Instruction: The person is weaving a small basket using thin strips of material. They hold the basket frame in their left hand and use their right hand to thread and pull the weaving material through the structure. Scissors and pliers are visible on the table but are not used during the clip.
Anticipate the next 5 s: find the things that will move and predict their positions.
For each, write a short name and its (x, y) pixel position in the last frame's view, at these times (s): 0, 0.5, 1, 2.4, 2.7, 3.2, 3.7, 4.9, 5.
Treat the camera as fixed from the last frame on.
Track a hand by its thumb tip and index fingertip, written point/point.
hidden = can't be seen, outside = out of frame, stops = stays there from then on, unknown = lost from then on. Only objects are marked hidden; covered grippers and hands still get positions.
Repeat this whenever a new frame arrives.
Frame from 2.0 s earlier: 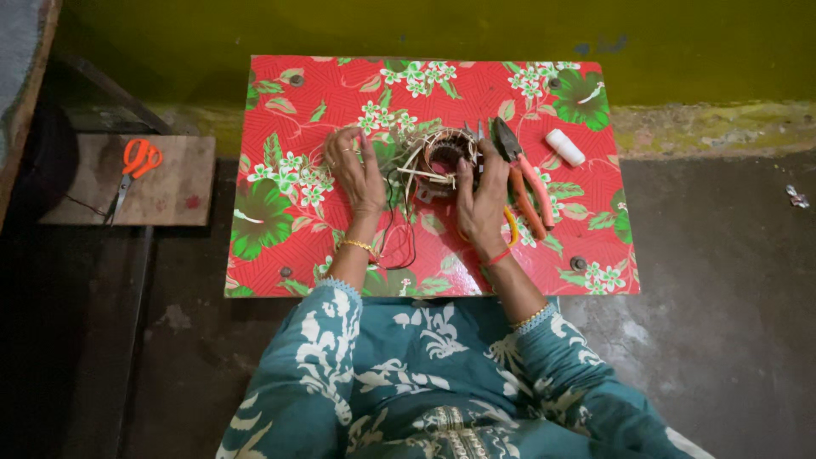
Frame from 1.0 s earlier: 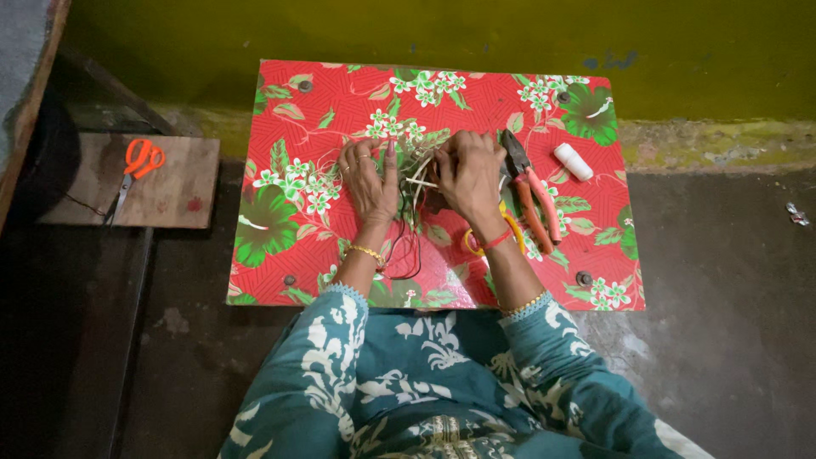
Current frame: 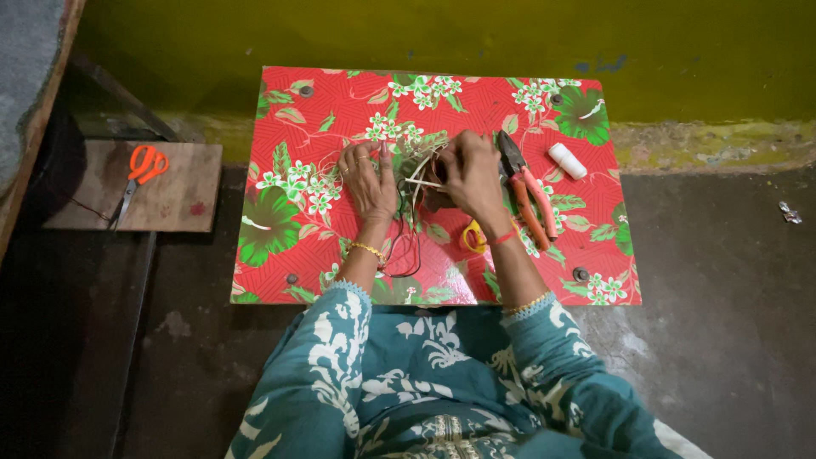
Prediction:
round wire-wound stator (basket-like frame): (433, 176) (433, 176) (434, 176) (450, 180) (450, 180) (441, 173) (443, 175) (451, 176) (451, 176)
cream weaving string: (417, 156) (416, 156) (416, 156) (414, 149) (435, 141) (424, 151) (397, 159) (466, 128) (463, 116)
left hand: (386, 146)/(376, 149) (386, 146)/(377, 150) (387, 147)/(377, 150) (375, 145)/(371, 136) (439, 153)/(436, 139) (419, 156)/(423, 145) (375, 132)/(386, 137) (413, 152)/(410, 157) (392, 138)/(393, 145)
right hand: (446, 151)/(456, 151) (443, 151)/(453, 154) (446, 152)/(455, 155) (467, 132)/(462, 130) (464, 124)/(454, 131) (454, 163)/(463, 157) (458, 152)/(464, 155) (543, 112)/(534, 109) (551, 109)/(550, 100)

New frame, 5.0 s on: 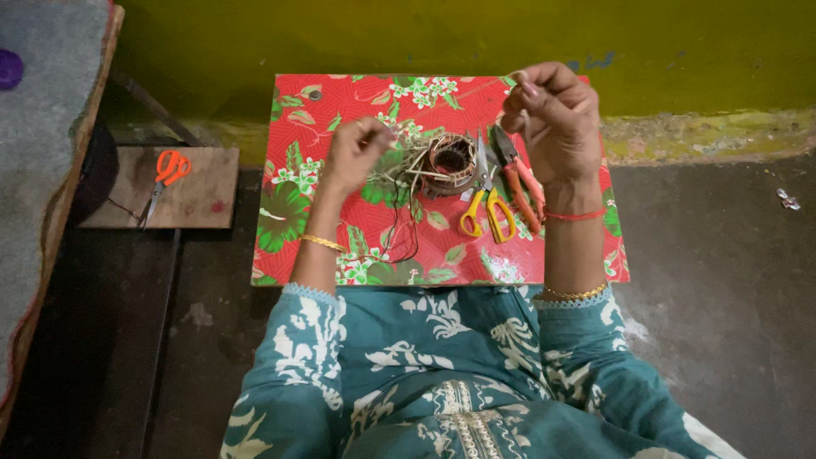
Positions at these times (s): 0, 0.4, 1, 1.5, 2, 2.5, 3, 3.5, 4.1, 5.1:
cream weaving string: (453, 105) (447, 129) (528, 83) (529, 86) (447, 132) (548, 95) (447, 135) (525, 75) (560, 73) (436, 140)
left hand: (391, 130)/(392, 137) (455, 85)/(467, 96) (434, 140)/(440, 135) (413, 112)/(415, 125) (450, 83)/(461, 85) (430, 135)/(433, 137) (455, 91)/(461, 100) (464, 145)/(460, 150) (441, 147)/(440, 144) (420, 142)/(426, 140)
right hand: (529, 90)/(527, 82) (427, 149)/(435, 107) (550, 57)/(504, 82) (526, 65)/(505, 67) (439, 125)/(447, 138) (559, 68)/(528, 80) (450, 139)/(452, 135) (522, 64)/(503, 76) (562, 70)/(564, 54) (455, 154)/(456, 146)

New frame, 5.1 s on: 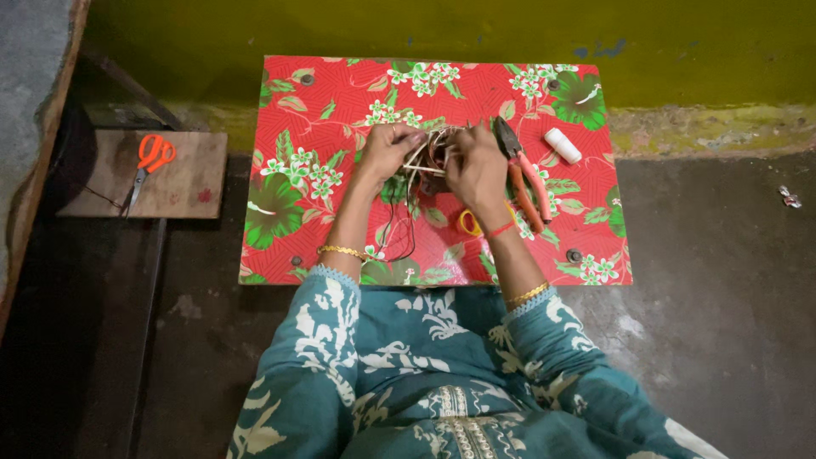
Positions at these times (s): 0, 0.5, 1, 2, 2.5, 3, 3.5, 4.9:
cream weaving string: (437, 136) (442, 136) (440, 138) (454, 139) (440, 150) (451, 183) (444, 174) (434, 167)
left hand: (420, 138)/(426, 135) (426, 134)/(432, 135) (428, 134)/(429, 132) (419, 101)/(413, 103) (426, 95)/(426, 89) (418, 110)/(418, 104) (430, 87)/(424, 95) (375, 92)/(375, 100)
right hand: (457, 152)/(459, 144) (450, 160)/(452, 159) (450, 159)/(453, 156) (501, 149)/(488, 138) (480, 170)/(480, 151) (436, 128)/(443, 127) (448, 146)/(461, 138) (461, 160)/(445, 157)

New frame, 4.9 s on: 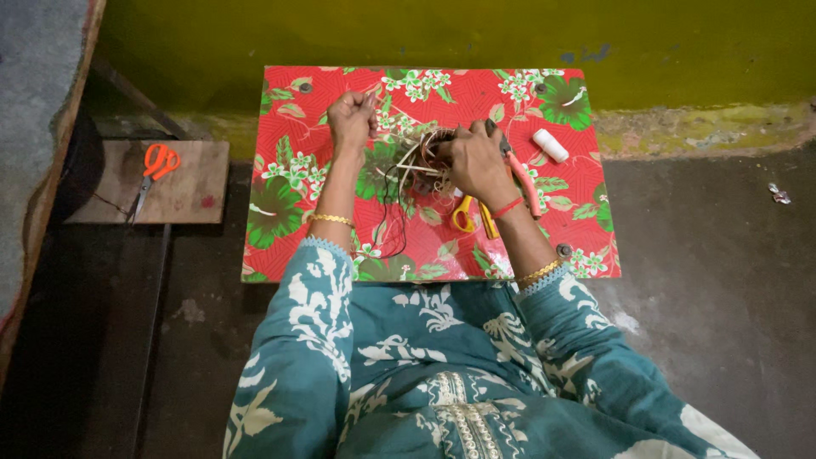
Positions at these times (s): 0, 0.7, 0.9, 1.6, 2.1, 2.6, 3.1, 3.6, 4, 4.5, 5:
round wire-wound stator (basket-like frame): (432, 161) (431, 158) (430, 159) (432, 156) (434, 158) (430, 157) (429, 152) (434, 151) (441, 149) stops
cream weaving string: (430, 166) (434, 177) (436, 180) (439, 185) (438, 186) (437, 189) (415, 140) (443, 170) stops
left hand: (371, 95)/(371, 103) (398, 139)/(400, 141) (397, 142)/(399, 143) (397, 140)/(399, 145) (399, 140)/(399, 146) (399, 139)/(400, 145) (396, 136)/(397, 143) (425, 109)/(424, 107) (427, 115)/(422, 107) (411, 98)/(410, 104) (410, 108)/(412, 113)
right hand: (455, 158)/(440, 155) (435, 146)/(441, 140) (438, 145)/(442, 139) (442, 141)/(448, 134) (443, 137)/(448, 133) (437, 148)/(440, 136) (435, 148)/(431, 136) (446, 122)/(453, 83) (450, 94)/(454, 96) (444, 86)/(446, 92) (458, 140)/(488, 125)

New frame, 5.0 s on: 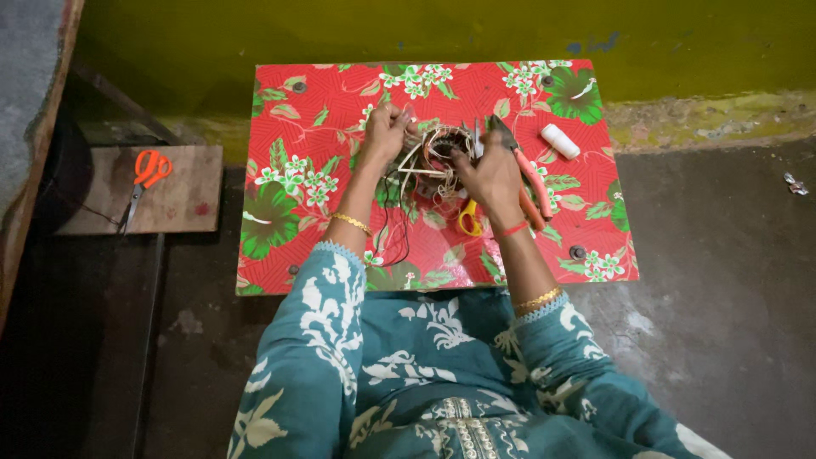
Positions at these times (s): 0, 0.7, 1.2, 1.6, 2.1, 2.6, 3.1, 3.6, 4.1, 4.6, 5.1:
round wire-wound stator (basket-like frame): (442, 157) (431, 153) (438, 152) (438, 152) (438, 152) (433, 148) (429, 148) (427, 145) (426, 148) (429, 148) (434, 152)
cream weaving string: (444, 182) (408, 166) (415, 178) (412, 177) (435, 168) (427, 162) (421, 161) (421, 157) (418, 159) (416, 171) (410, 192)
left hand: (405, 114)/(408, 120) (399, 180)/(401, 187) (411, 199)/(411, 215) (384, 193)/(375, 186) (434, 189)/(422, 187) (424, 189)/(423, 184) (426, 181)/(422, 182) (424, 186)/(428, 181) (422, 184)/(425, 178) (411, 201)/(418, 193) (416, 236)/(423, 230)
right hand: (456, 150)/(488, 134) (434, 109)/(433, 88) (433, 208)/(432, 187) (420, 216)/(415, 202) (421, 249)/(403, 229) (445, 158)/(443, 151) (442, 160)/(439, 152) (448, 150)/(435, 139) (446, 145)/(430, 150) (442, 148)/(428, 148) (446, 210)/(425, 190)

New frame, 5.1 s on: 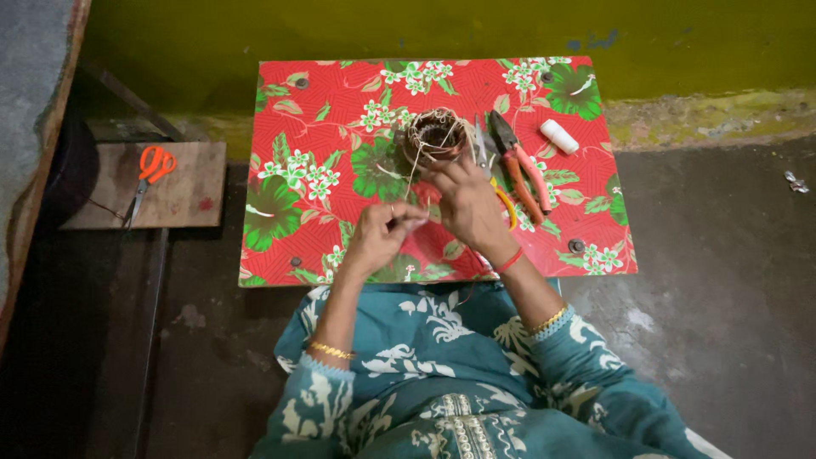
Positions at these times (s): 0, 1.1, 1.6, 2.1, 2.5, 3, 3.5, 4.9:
cream weaving string: (412, 179) (414, 190) (420, 179) (415, 200) (407, 211) (419, 215) (421, 176) (427, 190)
left hand: (417, 223)/(424, 217) (421, 199)/(424, 201) (428, 184)/(429, 181) (402, 221)/(419, 209) (401, 235)/(402, 231) (416, 259)/(422, 247) (433, 208)/(435, 188) (421, 213)/(422, 206)
right hand: (448, 196)/(427, 176) (450, 191)/(440, 179) (436, 185)/(450, 187) (443, 217)/(445, 219) (549, 151)/(543, 164) (423, 194)/(410, 179) (424, 228)/(413, 217) (444, 205)/(436, 192)

